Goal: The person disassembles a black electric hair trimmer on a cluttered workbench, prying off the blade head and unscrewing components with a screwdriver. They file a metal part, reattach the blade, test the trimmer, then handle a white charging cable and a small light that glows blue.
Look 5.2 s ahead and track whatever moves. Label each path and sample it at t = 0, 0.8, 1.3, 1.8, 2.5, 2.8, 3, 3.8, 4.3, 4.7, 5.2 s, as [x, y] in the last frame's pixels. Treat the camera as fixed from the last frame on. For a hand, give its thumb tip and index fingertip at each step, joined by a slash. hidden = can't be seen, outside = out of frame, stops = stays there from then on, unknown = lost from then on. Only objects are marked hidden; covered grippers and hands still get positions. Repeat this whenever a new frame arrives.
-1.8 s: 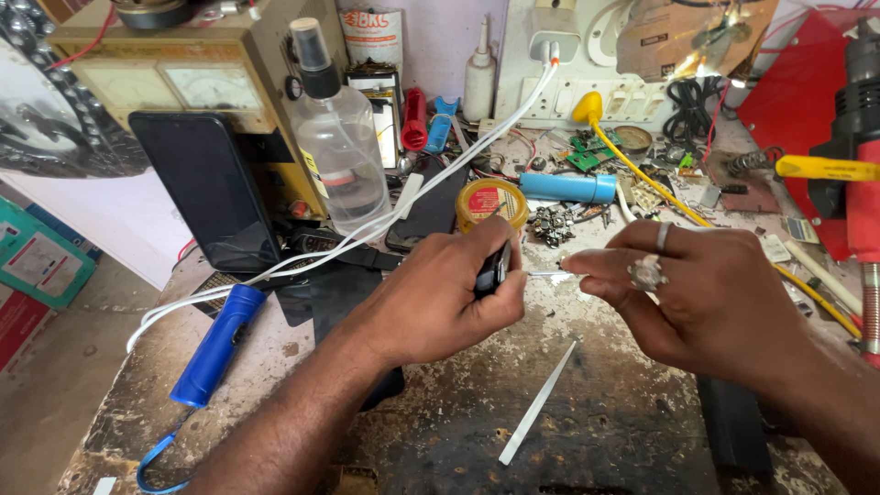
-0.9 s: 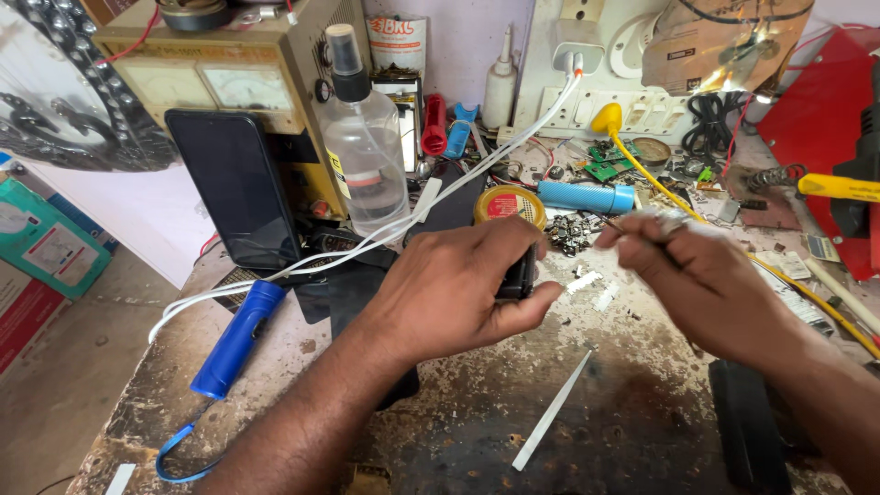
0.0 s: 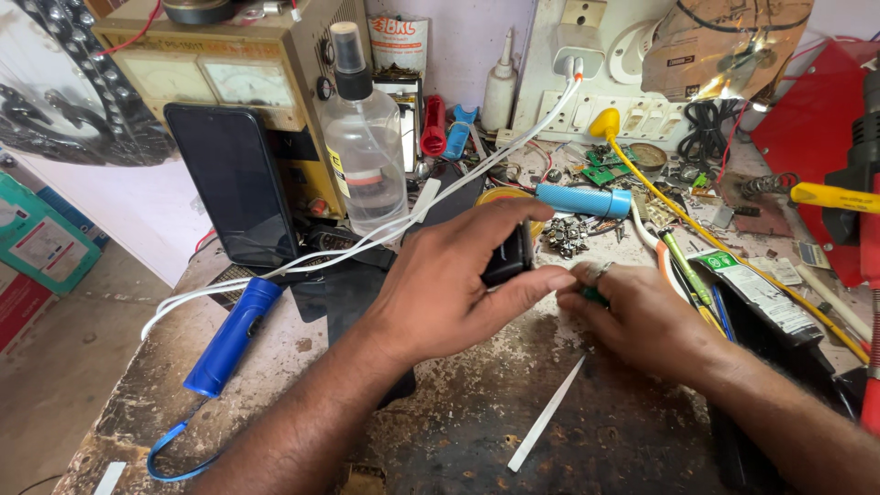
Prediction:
black electric hair trimmer: [506, 258] [502, 338] [519, 346] [547, 307] [566, 302] [564, 302] [563, 300] [552, 290] [557, 291] [552, 288] [523, 360]
green-handled screwdriver: [594, 293] [668, 299] [633, 383] [644, 377] [637, 395] [634, 394] [632, 391] [671, 336] [672, 319] [663, 309] [667, 294]
left hand: [556, 285]/[536, 210] [511, 235]/[579, 278] [517, 267]/[588, 257] [578, 325]/[587, 253] [572, 337]/[564, 260] [573, 335]/[562, 259] [573, 336]/[564, 258] [591, 345]/[597, 232] [598, 337]/[601, 222] [598, 323]/[597, 232] [587, 316]/[605, 265]
right hand: [563, 303]/[567, 288] [613, 296]/[608, 277] [593, 343]/[591, 317] [594, 330]/[606, 316] [580, 341]/[608, 323] [576, 337]/[608, 323] [584, 333]/[604, 321] [605, 303]/[607, 280] [599, 303]/[614, 278] [603, 300]/[603, 269] [611, 300]/[598, 270]

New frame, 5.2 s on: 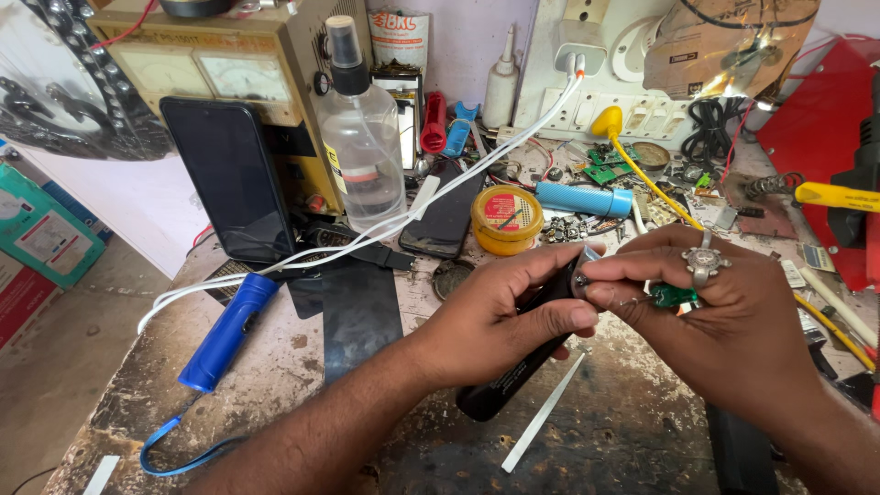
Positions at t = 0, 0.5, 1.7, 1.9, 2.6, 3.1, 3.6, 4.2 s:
black electric hair trimmer: [520, 360] [516, 355] [487, 352] [488, 351] [485, 361] [486, 356] [481, 354] [477, 356]
green-handled screwdriver: [667, 296] [677, 244] [625, 241] [623, 243] [631, 260] [626, 251] [626, 241] [615, 240]
left hand: [585, 316]/[604, 265] [568, 295]/[597, 267] [540, 310]/[565, 309] [544, 313]/[568, 311] [552, 330]/[570, 323] [552, 324]/[568, 314] [555, 327]/[564, 321] [548, 331]/[556, 324]
right hand: [610, 300]/[598, 270] [657, 260]/[659, 223] [648, 232]/[666, 161] [647, 237]/[665, 167] [671, 251]/[642, 244] [665, 253]/[655, 180] [653, 241]/[634, 179] [635, 238]/[610, 215]

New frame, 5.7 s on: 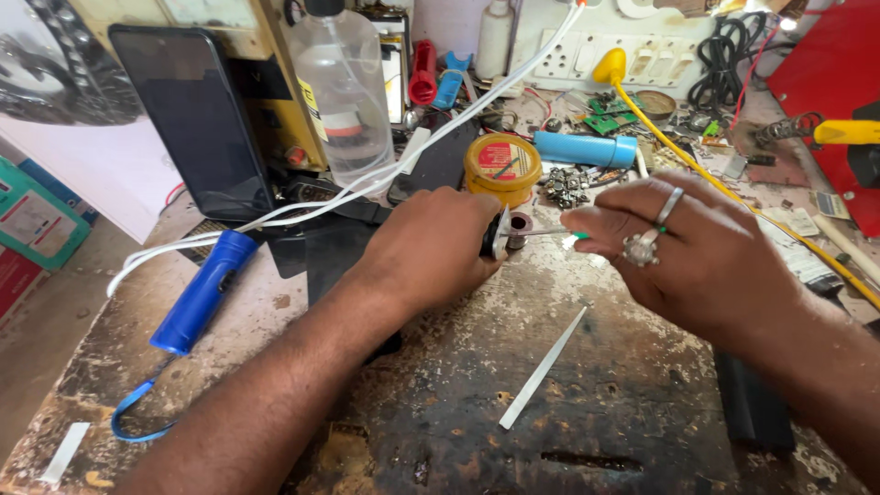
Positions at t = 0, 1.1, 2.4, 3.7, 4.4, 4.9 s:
black electric hair trimmer: [492, 235] [492, 230] [487, 193] [500, 205] [527, 186] [553, 251]
green-handled screwdriver: [575, 234] [548, 240] [614, 200] [576, 233] [606, 221] hidden
left hand: [495, 264]/[482, 230] [471, 223]/[471, 203] [537, 210]/[520, 176] [523, 222]/[515, 160] [574, 219]/[532, 121] [599, 212]/[541, 155]
right hand: [596, 250]/[567, 223] [574, 254]/[569, 247] [610, 213]/[612, 185] [591, 247]/[586, 233] [621, 240]/[601, 210] [557, 294]/[546, 277]

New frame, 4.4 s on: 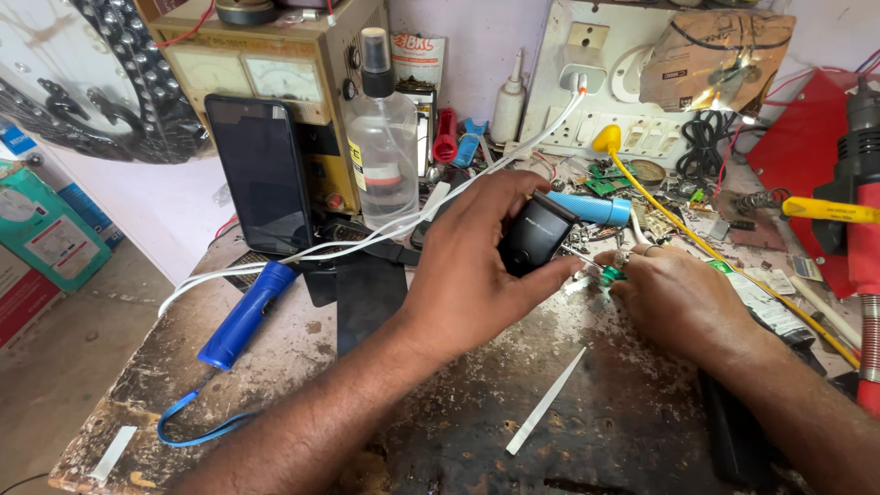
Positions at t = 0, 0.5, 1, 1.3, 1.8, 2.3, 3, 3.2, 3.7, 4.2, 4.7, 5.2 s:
black electric hair trimmer: [533, 237] [555, 295] [603, 303] [604, 304] [589, 310] [600, 307] [631, 291] [620, 284] [468, 283] [506, 294] [520, 314] [514, 316]
green-handled screwdriver: [605, 272] hidden hidden hidden hidden hidden hidden hidden [597, 291] stops
metal tweezers: [546, 401] [546, 401] [546, 401] [546, 401] [546, 401] [546, 401] [546, 401] [546, 401] [543, 404] [627, 328] [615, 257] [600, 268]
left hand: [574, 267]/[539, 182] [596, 262]/[546, 210] [522, 201]/[573, 167] [519, 200]/[575, 167] [525, 208]/[575, 180] [523, 214]/[571, 174] [559, 264]/[575, 183] [551, 247]/[547, 129] [497, 190]/[503, 193] [510, 329]/[487, 268] [514, 354]/[513, 304] [498, 347]/[513, 299]
right hand: [618, 290]/[600, 262] [558, 337]/[548, 321] [636, 330]/[591, 337] [638, 347]/[594, 339] [614, 369]/[592, 282] [636, 356]/[591, 290] [710, 267]/[593, 267] [660, 271]/[586, 273] [553, 362]/[543, 348] [599, 369]/[583, 362] [604, 264]/[583, 262] [565, 304]/[557, 305]

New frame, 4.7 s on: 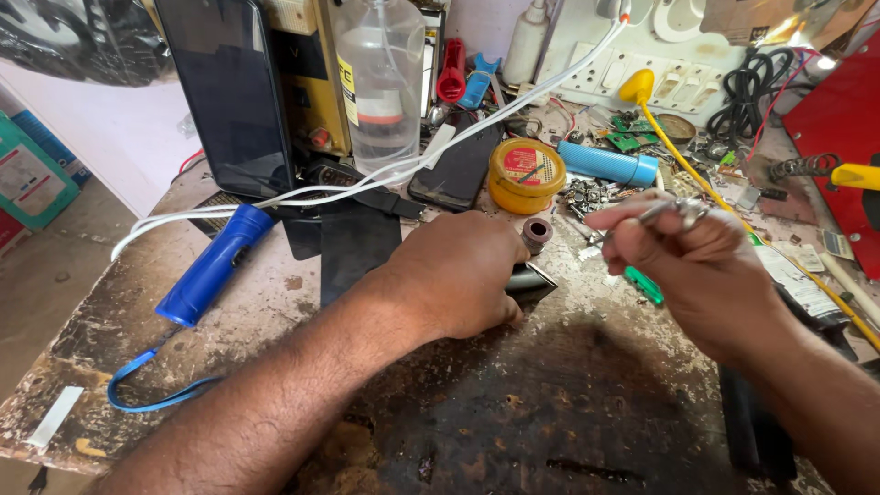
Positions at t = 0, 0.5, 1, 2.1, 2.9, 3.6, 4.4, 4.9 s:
black electric hair trimmer: [523, 279] [516, 281] [519, 282] [524, 277] [520, 285] [516, 287] [576, 299] [565, 319]
metal tweezers: [639, 223] [624, 234] [612, 234] [648, 209] [798, 179] [795, 194] [808, 231] [788, 244]
left hand: [513, 321]/[515, 268] [496, 313]/[515, 263] [500, 313]/[522, 258] [510, 302]/[527, 252] [580, 247]/[581, 225] [580, 247]/[577, 204] [629, 278]/[605, 205] [580, 198]/[611, 229]
right hand: [617, 230]/[593, 226] [572, 271]/[563, 272] [564, 267]/[568, 266] [607, 236]/[611, 220] [685, 201]/[694, 175] [671, 211]/[692, 180] [710, 222]/[761, 197] [674, 248]/[719, 218]

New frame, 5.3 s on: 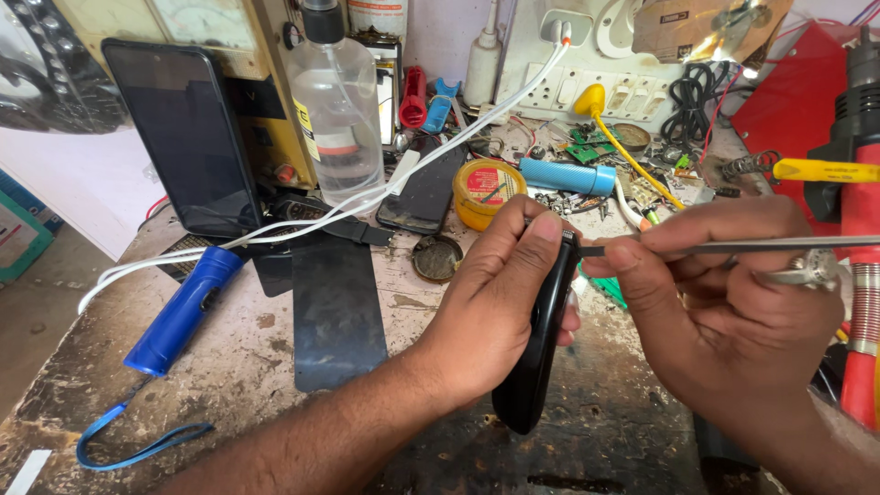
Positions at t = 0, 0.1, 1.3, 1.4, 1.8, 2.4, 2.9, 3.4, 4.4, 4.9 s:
black electric hair trimmer: [539, 333] [540, 334] [573, 303] [576, 288] [574, 269] [555, 261] [532, 336] [515, 267] [595, 252] [593, 250]
metal tweezers: [729, 246] [731, 243] [753, 208] [754, 218] [759, 251] [755, 215] [751, 249] [557, 294] [549, 307] [549, 307]
left hand: [549, 222]/[565, 251] [548, 224]/[564, 252] [610, 287]/[618, 224] [616, 284]/[624, 219] [611, 291]/[622, 228] [595, 268]/[610, 212] [594, 264]/[600, 232] [510, 186]/[548, 136] [562, 235]/[591, 145] [564, 248]/[593, 162]
right hand: [627, 255]/[665, 227] [628, 251]/[667, 222] [709, 220]/[738, 195] [721, 226]/[745, 206] [708, 253]/[733, 240] [706, 225]/[729, 202] [676, 247]/[713, 223] [556, 310]/[585, 304] [614, 261]/[577, 286] [602, 272]/[587, 300]

